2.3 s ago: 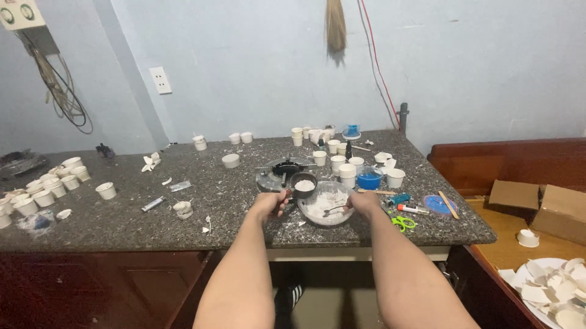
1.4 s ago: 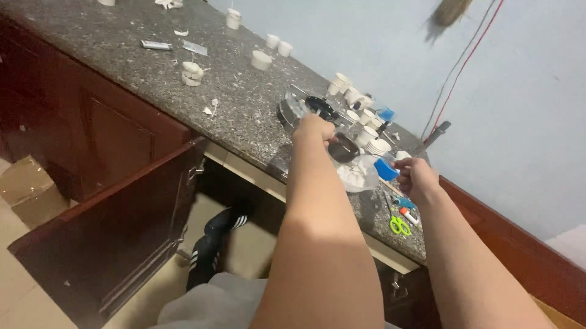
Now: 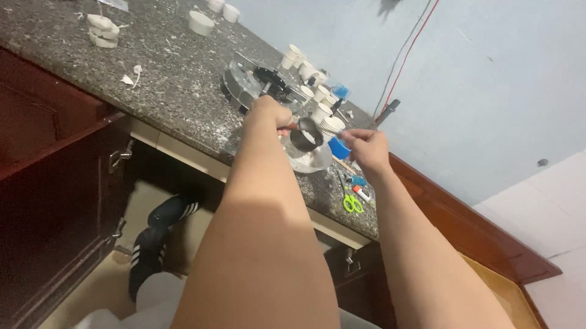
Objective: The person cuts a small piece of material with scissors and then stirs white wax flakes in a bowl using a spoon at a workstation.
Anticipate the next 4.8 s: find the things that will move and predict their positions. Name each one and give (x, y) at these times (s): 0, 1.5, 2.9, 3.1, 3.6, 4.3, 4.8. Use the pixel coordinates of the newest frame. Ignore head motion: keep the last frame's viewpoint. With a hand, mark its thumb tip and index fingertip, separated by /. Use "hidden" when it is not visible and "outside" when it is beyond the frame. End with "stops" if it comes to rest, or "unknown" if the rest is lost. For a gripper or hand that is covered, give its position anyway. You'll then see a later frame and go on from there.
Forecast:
small black pan with wooden handle: (306, 135) (290, 132) (298, 127) (296, 130) (298, 133) (303, 131) (303, 133)
metal spoon: (328, 132) (317, 165) (342, 143) (345, 137) (330, 133) (324, 141) (326, 138)
left hand: (285, 123)/(283, 126) (270, 114)/(265, 113) (274, 110)/(279, 112) (275, 113)/(278, 116) (277, 118)/(280, 121) stops
right hand: (344, 133)/(343, 135) (334, 165)/(334, 167) (354, 151)/(352, 154) (356, 147)/(353, 151) (347, 141)/(346, 147) (342, 150)/(342, 155) (341, 145)/(345, 153)

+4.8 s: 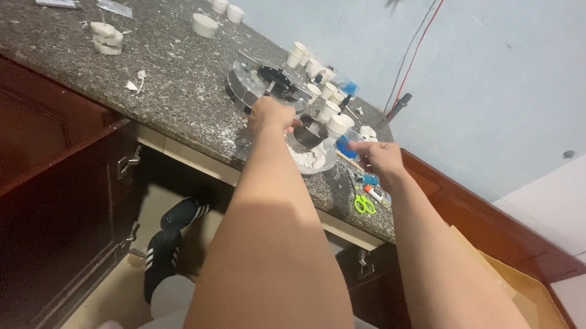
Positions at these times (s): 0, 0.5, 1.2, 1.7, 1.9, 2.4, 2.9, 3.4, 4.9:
small black pan with wooden handle: (309, 132) (306, 125) (300, 116) (298, 116) (298, 118) (299, 119) (303, 121) stops
metal spoon: (333, 136) (354, 134) (332, 146) (334, 150) (324, 140) (321, 138) (307, 153) (304, 155) (352, 132)
left hand: (283, 119)/(286, 122) (279, 111)/(285, 114) (276, 105)/(281, 109) (271, 104)/(276, 108) (272, 105)/(280, 109) (273, 104)/(279, 109) (283, 115)/(280, 118) (285, 113)/(276, 118) (289, 112)/(277, 113)
right hand: (349, 143)/(354, 151) (371, 146)/(372, 150) (353, 148)/(354, 153) (352, 148)/(350, 153) (345, 140)/(343, 149) (335, 140)/(334, 142) (322, 157)/(320, 156) (318, 158)/(314, 163) (365, 142)/(361, 145)

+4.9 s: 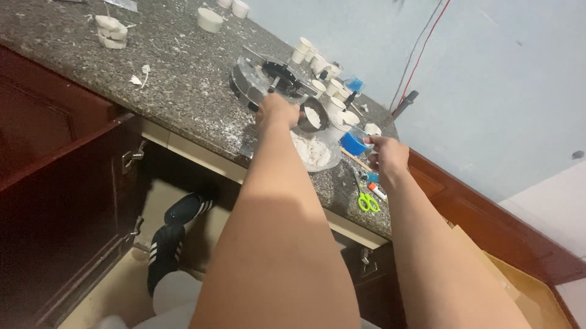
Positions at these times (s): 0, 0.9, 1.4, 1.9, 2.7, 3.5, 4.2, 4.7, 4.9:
small black pan with wooden handle: (312, 116) (316, 109) (315, 111) (314, 113) (317, 115) (315, 116) (313, 102) (311, 108) (316, 112)
metal spoon: (358, 129) (321, 140) (323, 143) (326, 142) (323, 144) (310, 149) (338, 148) (346, 133) (337, 126)
right hand: (371, 139)/(366, 143) (345, 145)/(338, 141) (337, 148)/(336, 146) (351, 143)/(347, 146) (340, 146)/(338, 145) (327, 152)/(325, 154) (353, 157)/(349, 159) (364, 147)/(362, 148) (356, 133)/(359, 139)

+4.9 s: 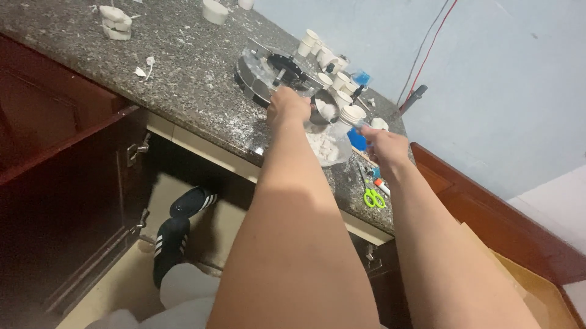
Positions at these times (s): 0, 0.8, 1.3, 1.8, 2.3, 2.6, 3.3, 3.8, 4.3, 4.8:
metal spoon: (344, 122) (319, 144) (331, 141) (331, 145) (323, 148) (331, 143) (360, 120) (368, 106) (341, 139) (334, 141)
right hand: (363, 129)/(366, 134) (335, 146)/(341, 150) (348, 141)/(348, 140) (344, 149)/(344, 152) (336, 150)/(334, 154) (344, 148)/(342, 154) (374, 129)/(369, 135) (381, 113)/(385, 119) (361, 137)/(358, 143) (346, 139)/(347, 141)

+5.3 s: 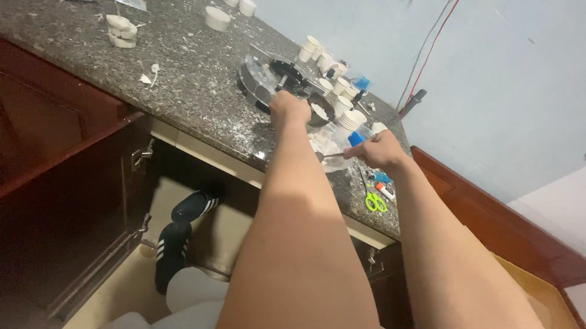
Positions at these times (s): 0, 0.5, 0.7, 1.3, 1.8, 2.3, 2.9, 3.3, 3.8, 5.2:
small black pan with wooden handle: (319, 111) (318, 111) (321, 107) (317, 97) (323, 105) (330, 110) (329, 113) (328, 111) stops
metal spoon: (331, 155) (325, 156) (325, 153) (343, 146) (356, 125) (357, 108) (350, 104) (339, 121) (344, 114) (383, 124)
left hand: (303, 104)/(293, 108) (302, 103)/(292, 107) (302, 100)/(292, 104) (299, 93)/(289, 98) (307, 98)/(293, 99) (311, 101)/(298, 104) (307, 102)/(302, 108) (307, 104)/(306, 111) (308, 107)/(298, 109) (301, 104)/(292, 106)
right hand: (350, 151)/(349, 154) (336, 156)/(339, 160) (339, 159)/(338, 163) (362, 155)/(357, 159) (374, 137)/(370, 141) (375, 122)/(371, 128) (364, 114)/(362, 116) (361, 122)/(358, 125) (360, 119)/(358, 120) (392, 124)/(387, 129)

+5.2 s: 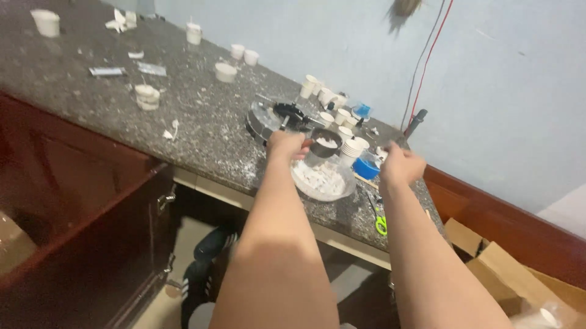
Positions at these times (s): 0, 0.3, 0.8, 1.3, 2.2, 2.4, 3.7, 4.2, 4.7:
small black pan with wooden handle: (324, 143) (318, 136) (248, 110) (220, 124) (229, 124) stops
metal spoon: (381, 149) (348, 164) (339, 186) stops
green-handled scissors: (379, 220) (379, 220) (379, 220) (379, 220) (379, 220) (383, 223) (389, 168) (378, 118) (349, 118)
left hand: (303, 139)/(295, 142) (293, 131)/(288, 136) (221, 115)/(228, 117) (212, 130)/(203, 137) (218, 119)/(211, 113) (224, 120)/(217, 113) (309, 106)/(312, 106) (377, 121)/(377, 120) (352, 128)/(351, 122)
right hand: (389, 148)/(385, 153) (373, 168)/(375, 172) (403, 181)/(412, 190) (420, 207)/(421, 215) (404, 214)/(404, 212) (389, 223)/(392, 222) (378, 175)/(385, 185) (374, 123)/(378, 128) (380, 155)/(383, 158)

